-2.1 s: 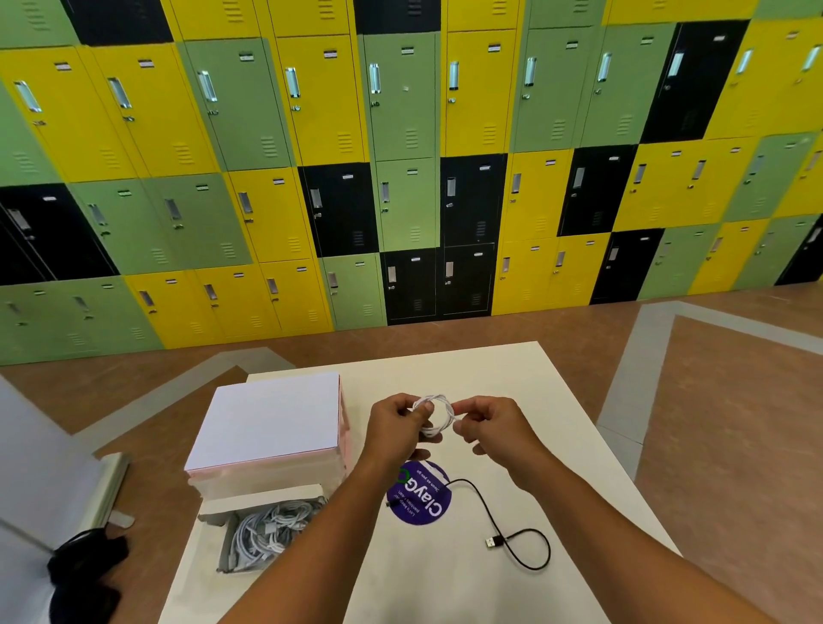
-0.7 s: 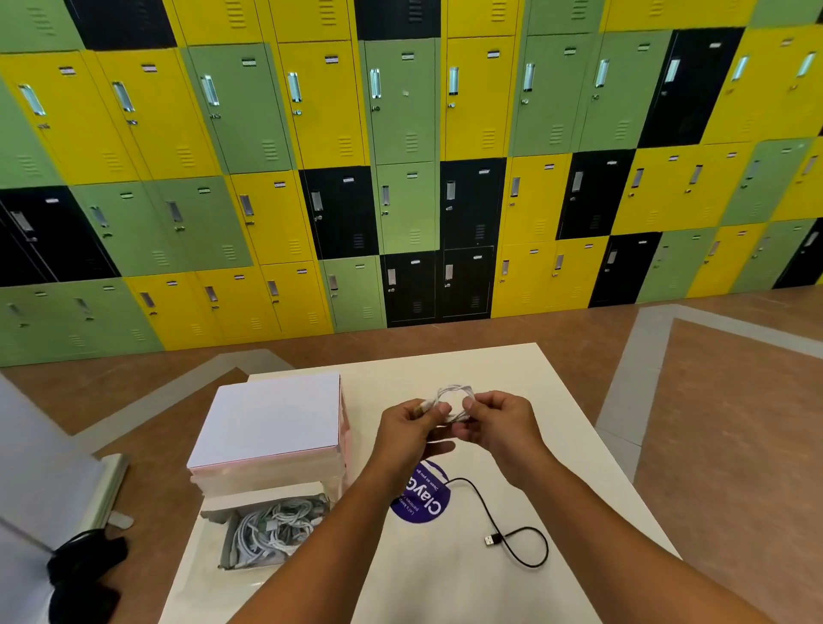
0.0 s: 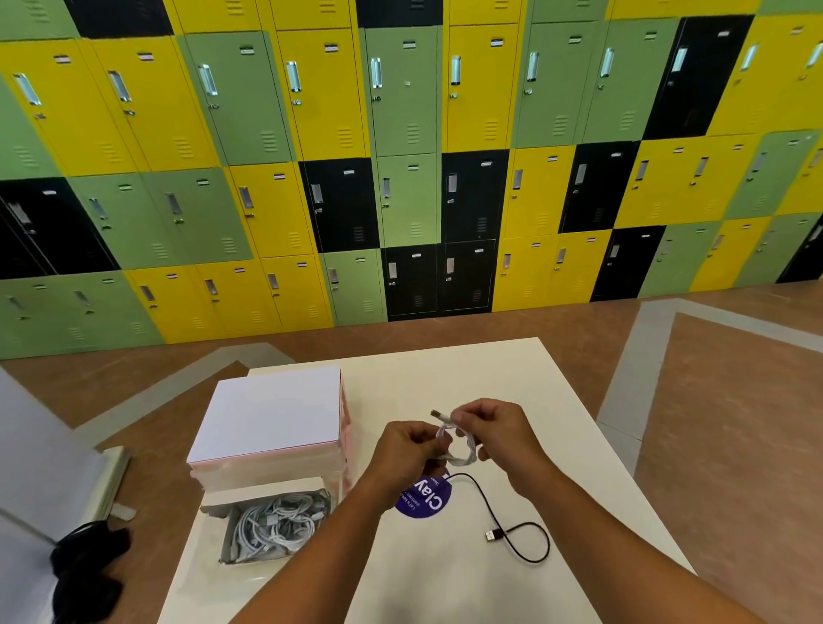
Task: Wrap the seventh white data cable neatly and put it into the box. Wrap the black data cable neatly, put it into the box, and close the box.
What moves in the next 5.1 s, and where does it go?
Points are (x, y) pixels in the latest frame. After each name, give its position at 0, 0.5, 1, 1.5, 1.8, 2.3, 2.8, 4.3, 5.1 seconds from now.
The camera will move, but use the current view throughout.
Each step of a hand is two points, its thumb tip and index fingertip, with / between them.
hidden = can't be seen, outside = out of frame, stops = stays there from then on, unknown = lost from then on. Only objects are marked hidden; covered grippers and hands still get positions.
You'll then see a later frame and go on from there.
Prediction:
white data cable: (457, 443) (410, 474) (259, 545) (229, 528) (231, 527) (230, 528) hidden hidden hidden
black data cable: (499, 524) (499, 524) (499, 524) (499, 524) (499, 524) (499, 524) (490, 516) (483, 475) (496, 475)
left hand: (446, 438)/(447, 442) (405, 479)/(402, 468) (257, 549)/(264, 533) (229, 546)/(241, 530) (221, 555)/(241, 530) (339, 517)/(335, 527) (463, 519)/(467, 516) (435, 406)/(451, 425) (429, 391)/(449, 397)
right hand: (455, 414)/(453, 416) (422, 446)/(420, 457) (282, 545)/(278, 543) (240, 527)/(237, 514) (250, 541)/(231, 514) (370, 514)/(355, 518) (512, 544)/(514, 535) (464, 387)/(458, 393) (434, 416)/(435, 435)

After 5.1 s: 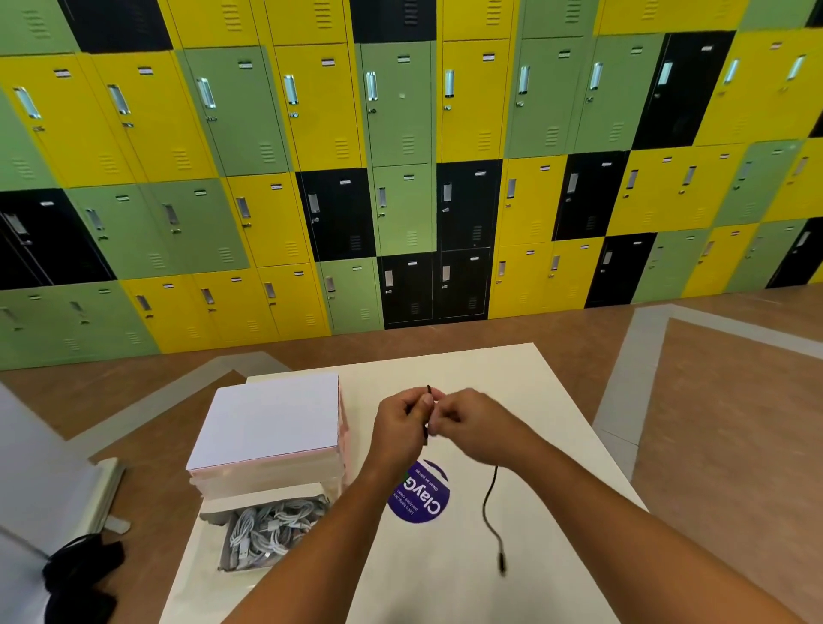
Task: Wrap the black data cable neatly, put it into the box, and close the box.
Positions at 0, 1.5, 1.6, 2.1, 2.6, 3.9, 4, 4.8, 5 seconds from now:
black data cable: (492, 476) (430, 444) (425, 438) (432, 412) (431, 413) (420, 403) (420, 402) (426, 393) (428, 397)
left hand: (426, 394)/(446, 400) (429, 415)/(444, 435) (429, 410)/(443, 431) (418, 392)/(425, 403) (413, 391)/(418, 403) (402, 380)/(418, 396) (400, 381)/(412, 393) (406, 373)/(424, 379) (420, 373)/(437, 380)
right hand: (431, 419)/(433, 437) (443, 406)/(444, 414) (447, 399)/(443, 405) (448, 389)/(461, 406) (445, 410)/(444, 415) (434, 417)/(430, 409) (437, 415)/(433, 411) (439, 402)/(437, 387) (441, 409)/(436, 392)

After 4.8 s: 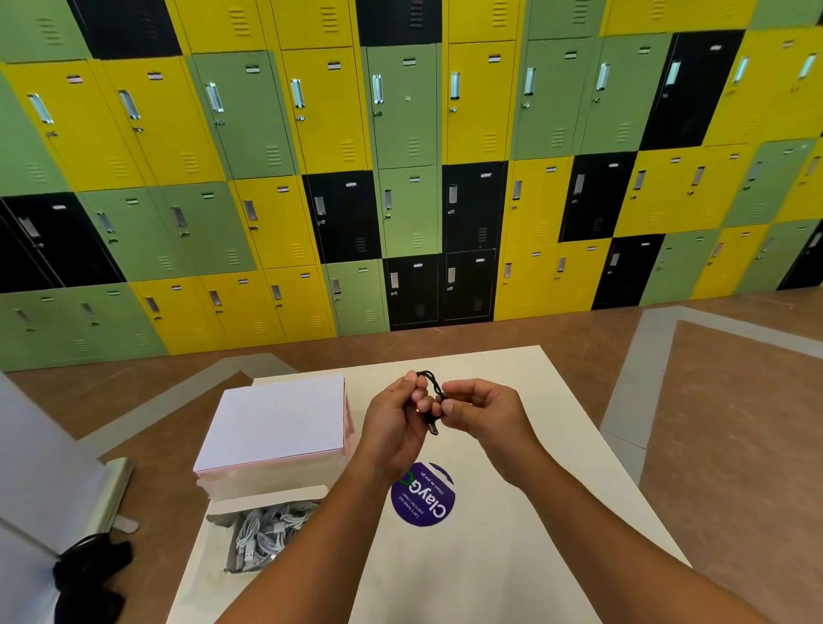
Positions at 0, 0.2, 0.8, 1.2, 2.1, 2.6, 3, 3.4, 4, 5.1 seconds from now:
black data cable: (432, 396) (434, 400) (445, 390) (437, 390) (443, 410) (448, 408) (443, 400) (453, 407) (457, 417) (451, 417)
left hand: (413, 376)/(430, 383) (426, 377)/(443, 383) (424, 379)/(440, 389) (413, 376)/(430, 387) (423, 406)/(425, 379) (438, 401)/(435, 407) (427, 394)/(427, 401) (441, 398)/(439, 405) (440, 408)/(437, 415) (436, 409)/(435, 415)
right hand: (446, 406)/(443, 391) (447, 413)/(442, 396) (465, 390)/(463, 376) (454, 403)/(455, 389) (469, 407)/(458, 391) (473, 400)/(472, 392) (480, 416)/(475, 408) (481, 381)/(453, 409) (460, 426)/(471, 394) (473, 399)/(476, 401)

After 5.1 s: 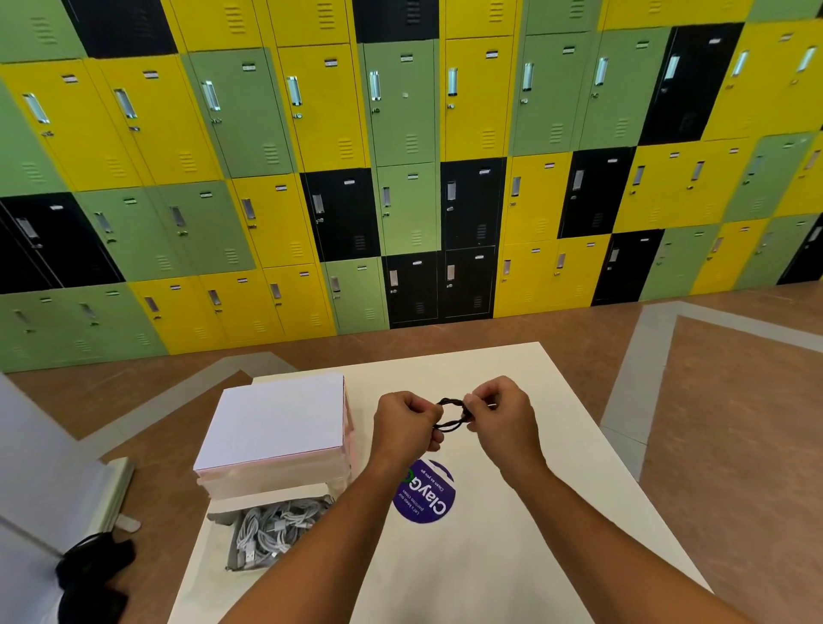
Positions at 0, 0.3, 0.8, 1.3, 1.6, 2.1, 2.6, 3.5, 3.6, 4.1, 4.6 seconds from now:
black data cable: (450, 414) (447, 412) (388, 437) (279, 510) (273, 539) (284, 528) (276, 525) (284, 534) (284, 534) (284, 534) hidden
left hand: (434, 406)/(433, 413) (427, 407)/(428, 405) (369, 442)/(364, 436) (255, 530)/(256, 518) (244, 554)/(254, 542) (273, 529)/(265, 525) (266, 532)/(254, 528) (204, 543)/(211, 540) (190, 536)/(198, 521) (216, 516)/(224, 495) (214, 558)/(230, 530)
right hand: (472, 396)/(474, 398) (476, 406)/(475, 404) (415, 433)/(412, 426) (307, 516)/(291, 499) (300, 552)/(278, 538) (307, 537)/(291, 535) (294, 533)/(283, 531) (355, 509)/(340, 500) (334, 503)/(326, 480) (330, 498)/(317, 483) (335, 540)/(320, 515)

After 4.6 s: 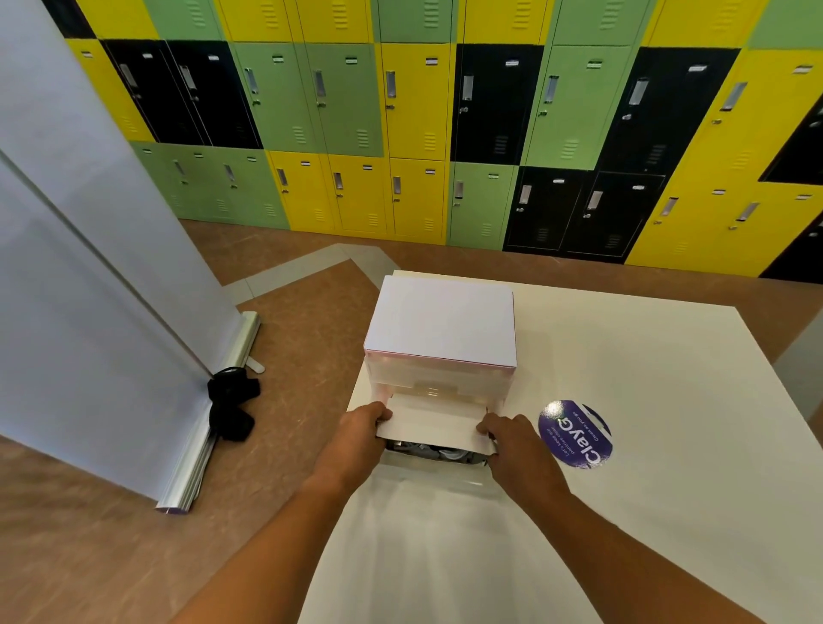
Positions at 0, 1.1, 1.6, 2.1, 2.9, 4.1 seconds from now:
small cardboard box with flip lid: (435, 428) (441, 431) (439, 432) (440, 435) (440, 436) (452, 435)
left hand: (375, 433)/(388, 412) (404, 424)/(410, 413) (390, 425)/(392, 417) (401, 440)/(392, 429) (404, 439)/(392, 430) (409, 434)/(410, 426)
right hand: (492, 456)/(478, 427) (496, 442)/(480, 432) (495, 449)/(489, 449) (486, 454)/(484, 442) (483, 454)/(488, 450) (474, 461)/(492, 414)

